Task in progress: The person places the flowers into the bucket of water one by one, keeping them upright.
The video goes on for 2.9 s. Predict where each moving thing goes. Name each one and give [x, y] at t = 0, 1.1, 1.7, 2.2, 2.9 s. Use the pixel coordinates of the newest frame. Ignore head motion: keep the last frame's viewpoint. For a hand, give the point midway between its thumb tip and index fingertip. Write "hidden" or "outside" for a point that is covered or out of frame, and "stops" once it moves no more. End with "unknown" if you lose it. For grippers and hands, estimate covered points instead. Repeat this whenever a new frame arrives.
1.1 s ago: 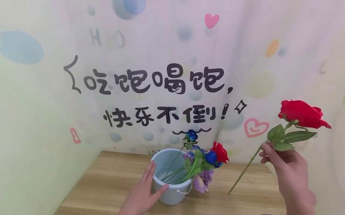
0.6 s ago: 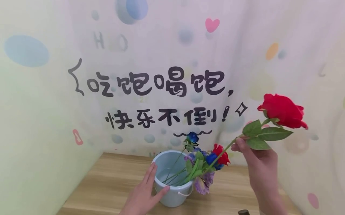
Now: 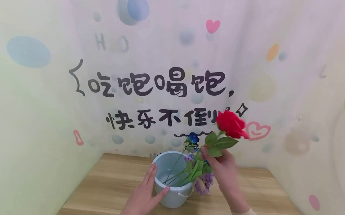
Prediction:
large red rose with leafy stem: [222, 136] [191, 165] [206, 165] [212, 169] [214, 174]
right hand: [203, 147] [179, 174] [190, 174] [195, 178] [195, 180]

